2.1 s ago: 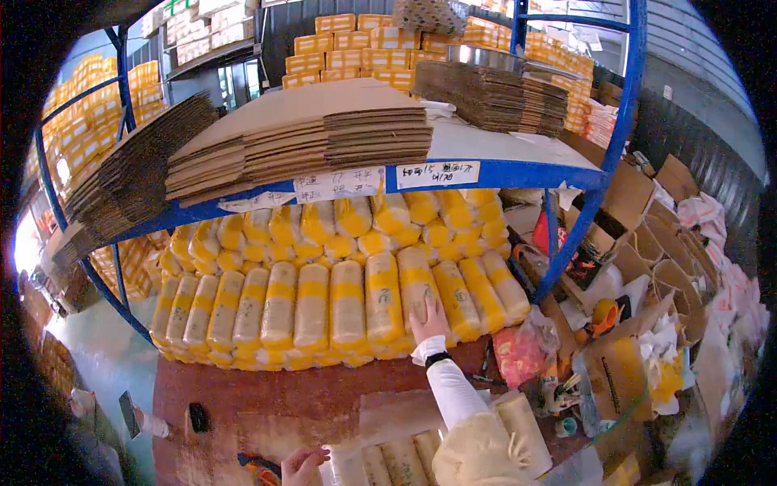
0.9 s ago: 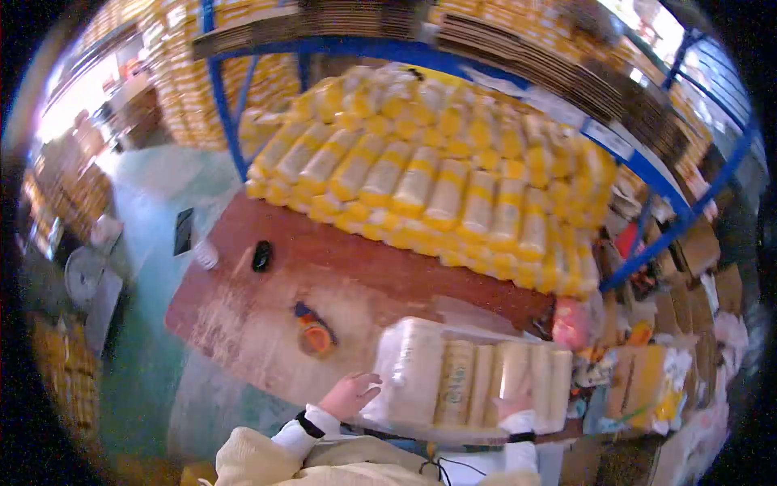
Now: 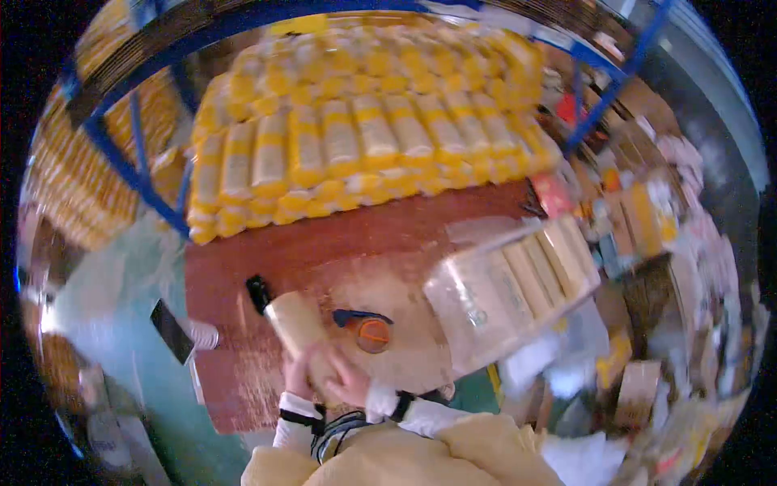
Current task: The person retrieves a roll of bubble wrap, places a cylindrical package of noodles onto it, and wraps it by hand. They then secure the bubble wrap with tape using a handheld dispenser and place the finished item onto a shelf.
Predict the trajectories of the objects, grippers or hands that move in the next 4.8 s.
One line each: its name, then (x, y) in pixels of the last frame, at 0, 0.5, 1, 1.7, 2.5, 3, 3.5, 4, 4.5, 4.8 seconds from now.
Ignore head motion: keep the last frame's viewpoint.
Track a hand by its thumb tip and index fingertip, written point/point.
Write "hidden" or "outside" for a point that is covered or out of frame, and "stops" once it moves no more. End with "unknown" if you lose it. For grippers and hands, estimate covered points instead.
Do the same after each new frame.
cylindrical noodle package with green lettering: (303, 340) (340, 311) (332, 308) stops
stack of bubble wrap bags: (529, 362) (529, 362) (529, 362) (529, 362) (531, 360) (535, 361) (559, 368) (615, 352) (446, 431) (343, 416)
left hand: (310, 349)/(305, 342) (355, 341)/(352, 330) (556, 419)/(554, 415) (550, 355)/(547, 354) (527, 357)/(523, 347) (528, 359)/(526, 349) (558, 365)/(553, 363) (601, 370)/(593, 361) (416, 451)/(412, 442) (312, 419)/(308, 411)
right hand: (323, 381)/(324, 350) (434, 396)/(431, 392) (547, 426)/(545, 419) (553, 386)/(549, 386) (530, 370)/(531, 375) (533, 368)/(533, 373) (559, 379)/(550, 378) (609, 382)/(610, 368) (472, 422)/(464, 408) (369, 401)/(369, 390)

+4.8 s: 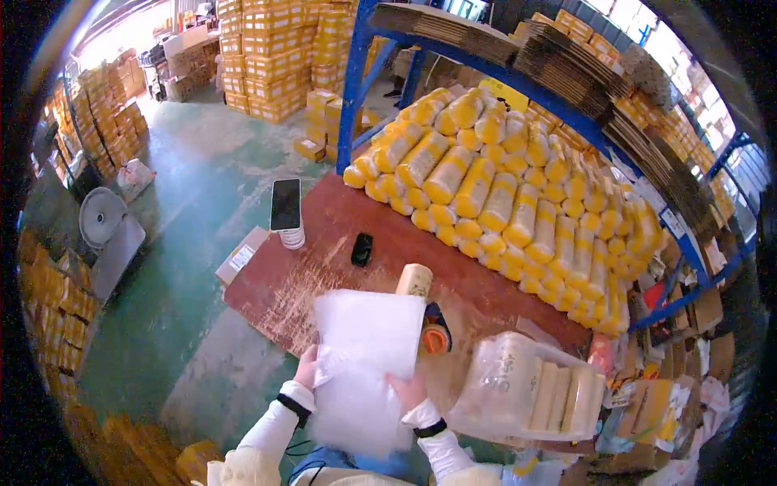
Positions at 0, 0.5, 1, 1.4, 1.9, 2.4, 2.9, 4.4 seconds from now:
stack of bubble wrap bags: (365, 368) (410, 298) (363, 260) (364, 257) (368, 266) stops
single clear bubble wrap bag: hidden hidden hidden hidden hidden (385, 269) (398, 302) (449, 324)
small black case: (362, 249) (363, 251) (326, 227) (327, 230) (345, 212) (350, 227) (363, 244) (393, 241)
left hand: (331, 355)/(332, 347) (365, 268)/(343, 257) (330, 238)/(316, 229) (330, 245)/(316, 239) (345, 232)/(334, 224) (352, 244)/(339, 243) (356, 291)/(353, 251) (433, 340)/(420, 313)
right hand: (387, 379)/(392, 372) (425, 306)/(432, 300) (382, 267)/(389, 264) (378, 261)/(395, 247) (367, 279)/(367, 264) (388, 278)/(395, 270) (426, 316)/(438, 309) (444, 358)/(444, 358)

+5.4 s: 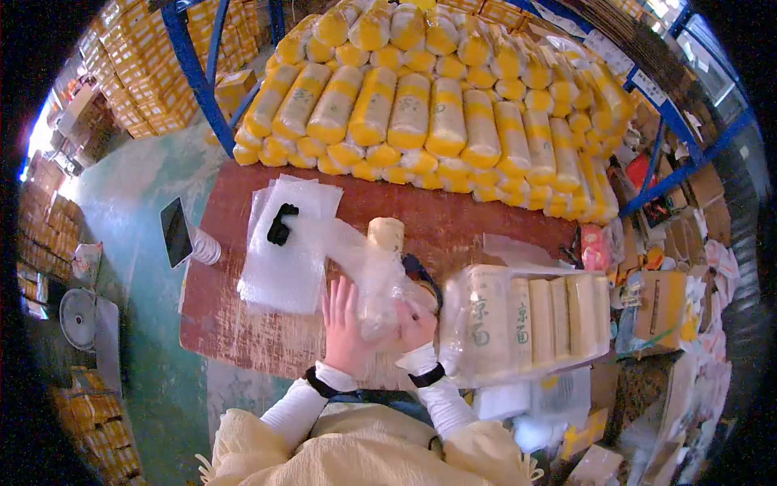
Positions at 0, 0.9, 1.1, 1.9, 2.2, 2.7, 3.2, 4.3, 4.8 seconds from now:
cylindrical noodle package with green lettering: (384, 270) (384, 270) (384, 266) (409, 348) (406, 355) (410, 362) (399, 348) (363, 315) (349, 348)
single clear bubble wrap bag: (368, 275) (345, 254) (333, 226) (351, 228) (384, 237) (372, 254) (380, 267) (350, 300) (347, 332)
left hand: (386, 326)/(353, 286) (297, 262)/(298, 259) (301, 264)/(295, 253) (330, 259)/(328, 257) (373, 281)/(367, 281) (374, 289)/(372, 287) (366, 312)/(372, 311) (357, 359)/(354, 335) (329, 379)/(309, 357)
right hand: (401, 303)/(397, 307) (388, 295)/(401, 292) (359, 299)/(386, 274) (423, 386)/(422, 345) (429, 399)/(424, 350) (444, 401)/(425, 366) (412, 400)/(419, 343) (347, 356)/(357, 329) (346, 366)/(319, 369)

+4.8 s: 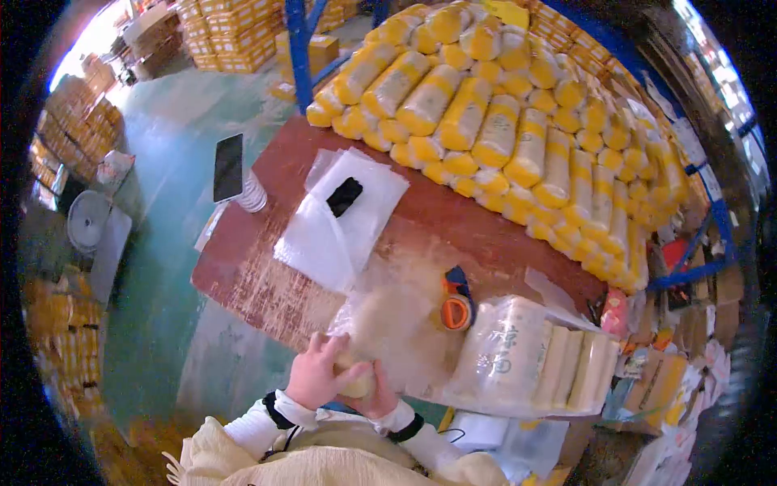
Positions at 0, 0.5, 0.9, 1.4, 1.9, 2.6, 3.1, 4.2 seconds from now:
cylindrical noodle package with green lettering: (374, 340) (336, 342) (317, 333) (322, 326) (347, 349) (355, 331) (354, 326) (348, 320)
single clear bubble wrap bag: (388, 326) (355, 334) (318, 332) (322, 323) (343, 346) (350, 329) (354, 325) (343, 320)
left hand: (360, 368)/(344, 340) (272, 353)/(281, 351) (257, 349)/(253, 346) (266, 306)/(274, 308) (283, 347)/(294, 355) (301, 293)/(291, 276) (333, 307)/(340, 295) (272, 320)/(275, 317)
right hand: (376, 359)/(343, 354) (302, 412)/(291, 406) (383, 315)/(379, 305) (386, 323)/(387, 311) (413, 355)/(414, 348) (413, 339)/(412, 330) (396, 330)/(402, 330) (399, 354)/(394, 337)

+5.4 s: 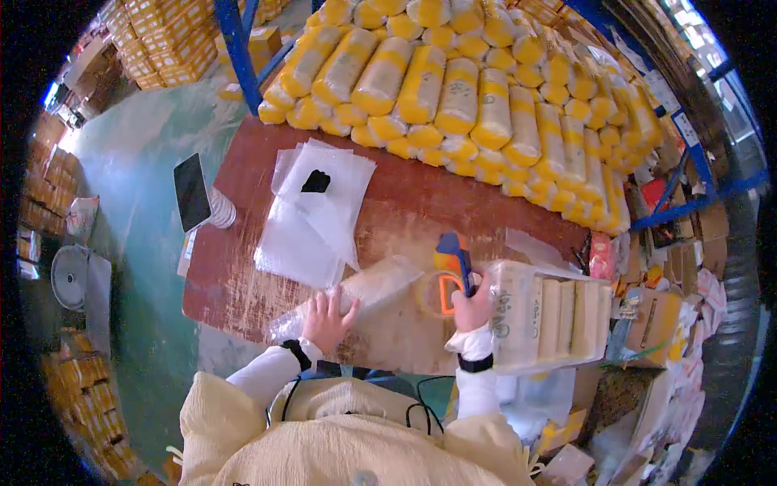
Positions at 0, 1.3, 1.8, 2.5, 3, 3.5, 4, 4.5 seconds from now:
cylindrical noodle package with green lettering: (356, 295) (362, 301) (360, 303) (367, 294) stops
single clear bubble wrap bag: (352, 298) (362, 301) (358, 303) (367, 294) stops
blue and orange tape dispenser: (453, 272) (388, 325) (387, 326) (392, 307) (396, 320) (400, 327) (403, 334) (392, 311)
left hand: (346, 322)/(356, 300) (342, 336)/(347, 289) (353, 337)/(356, 287) (359, 331)/(351, 288) (351, 336)/(351, 288) (355, 328)/(354, 285) (356, 329)/(353, 284) (350, 322)/(351, 280)
right hand: (457, 295)/(469, 274) (391, 360)/(393, 323) (386, 359)/(389, 323) (387, 335)/(397, 298) (395, 353)/(402, 317) (395, 357)/(407, 321) (401, 364)/(409, 331) (385, 339)/(394, 300)

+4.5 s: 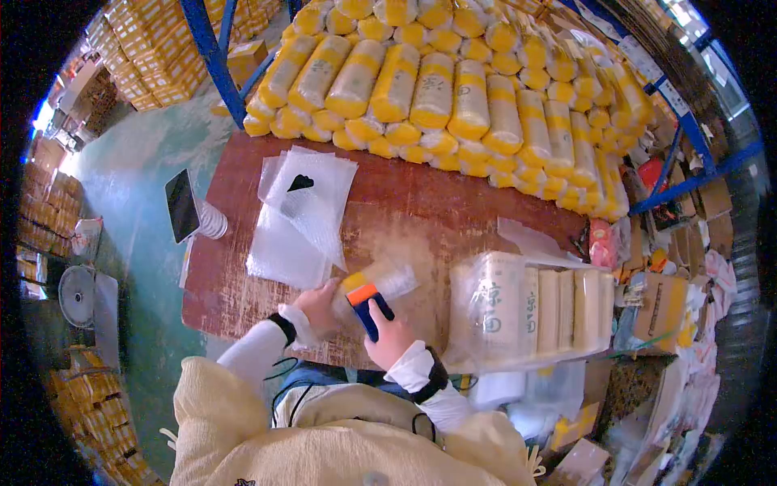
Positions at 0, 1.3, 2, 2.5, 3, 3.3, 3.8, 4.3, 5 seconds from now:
cylindrical noodle package with green lettering: (356, 295) (345, 282) (367, 297) (373, 289) (373, 294) (376, 316) (390, 287) (380, 287) (398, 292)
single clear bubble wrap bag: (356, 295) (345, 282) (366, 299) (373, 289) (372, 297) (377, 313) (391, 285) (380, 287) (399, 289)
blue and orange tape dispenser: (368, 307) (388, 340) (441, 311) stops
left hand: (338, 323)/(336, 281) (343, 299)/(356, 275) (370, 302)/(346, 263) (317, 313)/(328, 292) (364, 323)/(386, 308) (383, 322)/(374, 274) (385, 327)/(380, 259) (392, 326)/(385, 268) (398, 306)/(383, 268)
right hand: (367, 337)/(374, 298) (391, 357)/(399, 330) (377, 353)/(383, 317) (365, 346)/(370, 312) (397, 344)/(396, 336) (367, 297)/(366, 297) (391, 325)/(423, 269) (392, 291)/(402, 277) (454, 288)/(460, 271)

